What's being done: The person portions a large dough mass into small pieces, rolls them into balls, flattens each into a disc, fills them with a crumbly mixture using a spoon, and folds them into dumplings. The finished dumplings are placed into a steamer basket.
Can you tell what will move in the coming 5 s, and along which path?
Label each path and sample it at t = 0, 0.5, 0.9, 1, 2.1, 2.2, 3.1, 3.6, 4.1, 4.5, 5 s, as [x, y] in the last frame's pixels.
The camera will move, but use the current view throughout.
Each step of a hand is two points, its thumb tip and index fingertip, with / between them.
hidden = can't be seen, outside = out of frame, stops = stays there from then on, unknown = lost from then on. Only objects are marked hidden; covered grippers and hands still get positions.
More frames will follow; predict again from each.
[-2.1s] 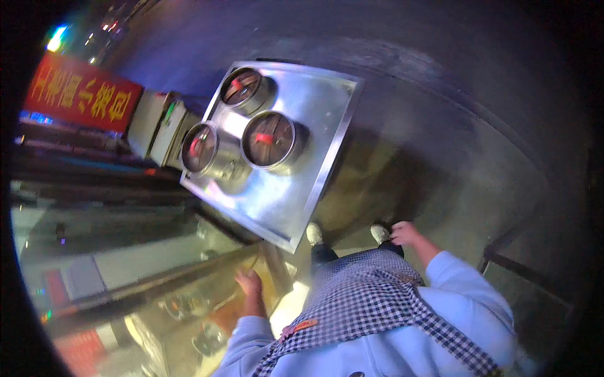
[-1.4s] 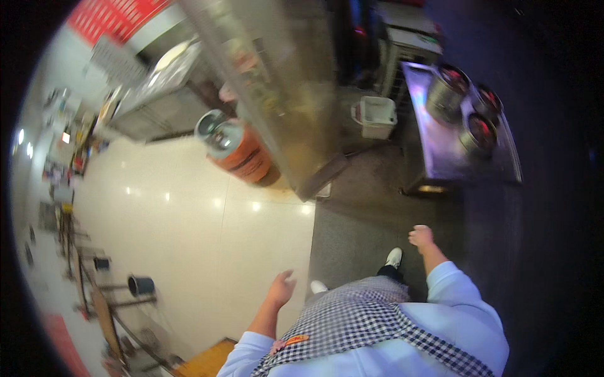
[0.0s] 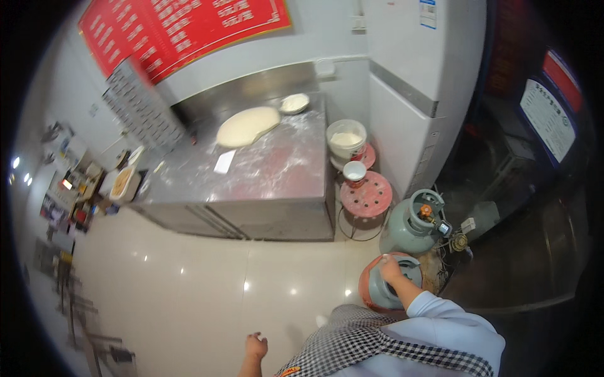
white plastic dough scraper: [225, 162] [225, 162] [225, 162] [225, 162] [227, 158] [226, 165] [250, 133] [261, 132] [229, 140] [260, 130] [226, 159]
strip of dough: hidden hidden hidden hidden hidden hidden hidden hidden [240, 155] [243, 158] [236, 171]
left hand: [267, 339]/[260, 333] [280, 194]/[277, 177] [285, 182]/[285, 162] [283, 181]/[285, 165] [238, 171]/[228, 162] [229, 174]/[217, 165] [247, 143]/[247, 141] [260, 137]/[260, 137] [232, 150]/[232, 149] [256, 140]/[257, 139] [229, 167]/[231, 169]
right hand: [382, 259]/[385, 252] [365, 116]/[374, 103] [352, 45]/[357, 33] [357, 41]/[358, 27] [292, 155]/[290, 146] [288, 166]/[287, 157] [275, 174]/[281, 166] [274, 173]/[280, 166] [278, 169]/[283, 165] [279, 170]/[283, 165] [247, 165]/[250, 162]

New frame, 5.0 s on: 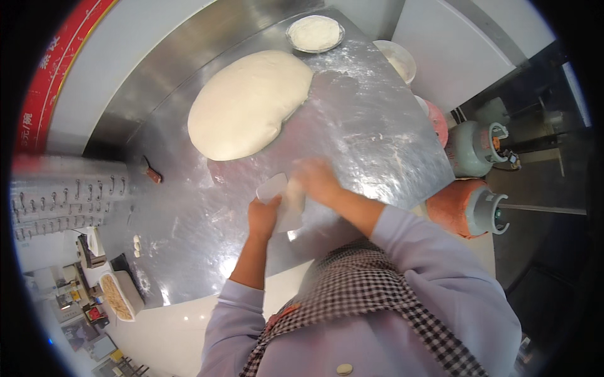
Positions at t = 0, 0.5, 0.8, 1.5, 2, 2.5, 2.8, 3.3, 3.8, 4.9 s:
white plastic dough scraper: [275, 193] [249, 209] [243, 208] stops
strip of dough: [294, 196] [339, 182] [345, 171] [301, 181] [321, 189] [316, 179] [263, 196] [335, 158] [333, 166] [334, 188]
left hand: [280, 197]/[275, 194] [241, 203]/[229, 198] [345, 180]/[329, 164] [311, 188]/[298, 169] [326, 204]/[313, 191] [320, 189]/[301, 181] [242, 188]/[263, 176] [340, 154]/[324, 135] [335, 163]/[323, 144] [339, 197]/[321, 180]
right hand: [305, 174]/[303, 166] [343, 179]/[334, 170] [367, 179]/[366, 166] [351, 140]/[351, 124] [303, 54]/[304, 54] [359, 105]/[358, 87] [313, 193]/[305, 169] [385, 159]/[393, 138] [383, 160]/[390, 140] [341, 190]/[341, 166]

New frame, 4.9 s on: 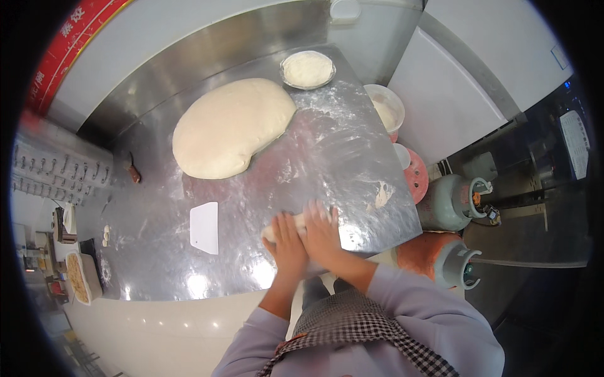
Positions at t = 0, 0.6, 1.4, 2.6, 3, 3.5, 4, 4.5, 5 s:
strip of dough: [294, 224] [292, 217] [287, 199] [292, 203] [310, 225] [307, 224] [315, 199] [314, 204] [309, 203]
left hand: [300, 234]/[285, 215] [282, 224]/[261, 211] [240, 192]/[222, 185] [275, 202]/[252, 199] [300, 242]/[283, 226] [266, 254]/[265, 242] [325, 203]/[318, 185] [318, 207]/[316, 200] [312, 204]/[310, 191]
right hand: [302, 228]/[306, 204] [304, 209]/[312, 183] [309, 165]/[310, 147] [294, 189]/[295, 163] [325, 225]/[317, 200] [330, 232]/[319, 212] [347, 184]/[353, 173] [311, 202]/[313, 197] [337, 186]/[337, 179]

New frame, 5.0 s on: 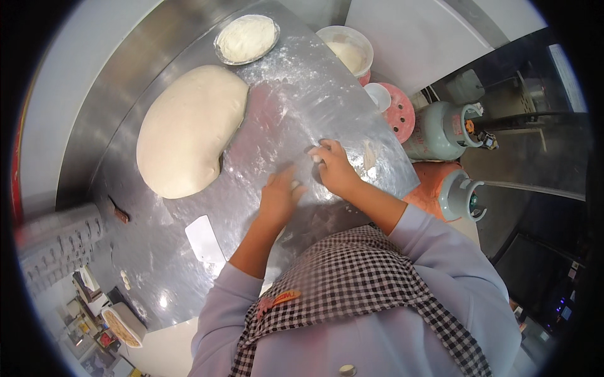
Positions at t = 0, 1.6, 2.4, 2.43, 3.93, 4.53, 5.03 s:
strip of dough: [293, 187] [284, 217] [278, 221] [278, 221] [270, 221] [270, 234] [257, 226]
small dough piece: [316, 158] [302, 159] stops
small dough piece: hidden [298, 202] [317, 191] stops
small dough piece: hidden hidden [286, 202] [286, 203] [276, 174] stops
small dough piece: hidden hidden hidden hidden hidden [274, 225] [265, 194]
left hand: [297, 187]/[291, 173] [292, 216]/[290, 212] [286, 212]/[283, 204] [286, 214]/[284, 207] [280, 225]/[271, 201] [276, 243]/[274, 239] [261, 226]/[252, 218]
right hand: [318, 160]/[316, 152] [286, 207]/[288, 204] [274, 208]/[276, 198] [273, 210]/[275, 201] [294, 213]/[287, 209] [265, 230]/[267, 221] [266, 201]/[258, 188]

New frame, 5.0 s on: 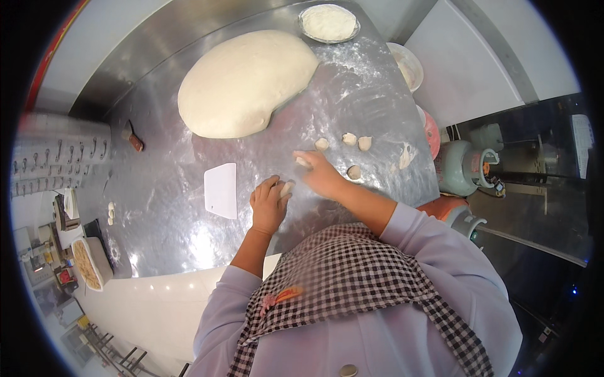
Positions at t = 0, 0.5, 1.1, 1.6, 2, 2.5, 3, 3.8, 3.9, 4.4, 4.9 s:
white plastic dough scraper: [221, 190] [221, 190] [221, 190] [221, 190] [221, 190] [221, 190] [221, 190] [221, 190] [221, 190] [225, 189] [231, 207]
strip of dough: [285, 189] [291, 200] [273, 200] [278, 219] [267, 202] [279, 205] hidden hidden hidden hidden hidden
small dough piece: hidden hidden hidden [291, 190] [281, 173] [266, 163] stops
small dough piece: hidden hidden hidden hidden hidden [285, 200] [305, 184] [335, 161] stops
small dough scrap: hidden hidden hidden hidden hidden hidden [203, 156] [232, 82] stops
left hand: [288, 191]/[284, 179] [296, 210]/[294, 207] [276, 203]/[272, 197] [286, 218]/[287, 223] [273, 208]/[262, 190] [280, 210]/[278, 204] [211, 158]/[217, 150] [236, 228]/[223, 215] [235, 231]/[221, 218] [238, 202]/[203, 186] [227, 213]/[211, 208]
right hand: [300, 169]/[296, 155] [287, 201]/[285, 194] [291, 197]/[289, 189] [286, 197]/[287, 191] [280, 182]/[275, 168] [277, 207]/[277, 199] [318, 171]/[315, 165] [314, 47]/[319, 46] [310, 41]/[310, 41] [363, 113]/[358, 112] [352, 140]/[351, 129]

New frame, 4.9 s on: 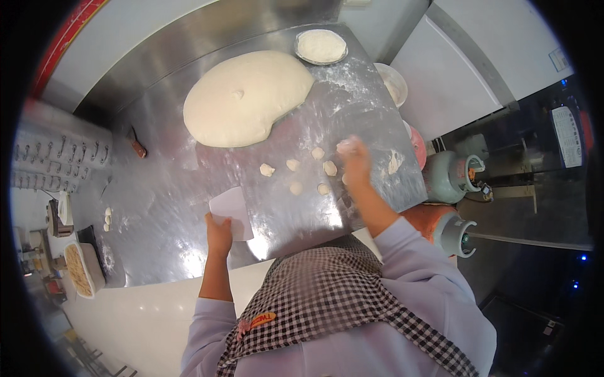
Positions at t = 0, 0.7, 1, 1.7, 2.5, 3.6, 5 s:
white plastic dough scraper: [231, 213] [315, 183] [303, 152] [308, 167] [296, 201] [248, 195] [274, 115]
left hand: [226, 221]/[211, 216] [303, 200]/[298, 198] [295, 173]/[289, 171] [300, 193]/[293, 191] [289, 216]/[286, 218] [261, 207]/[259, 203] [257, 126]/[256, 125]
right hand: [344, 149]/[343, 139] [339, 183]/[329, 164] [332, 146]/[328, 125] [331, 175]/[318, 159] [339, 177]/[331, 159] [253, 198]/[242, 191] [360, 204]/[360, 193]

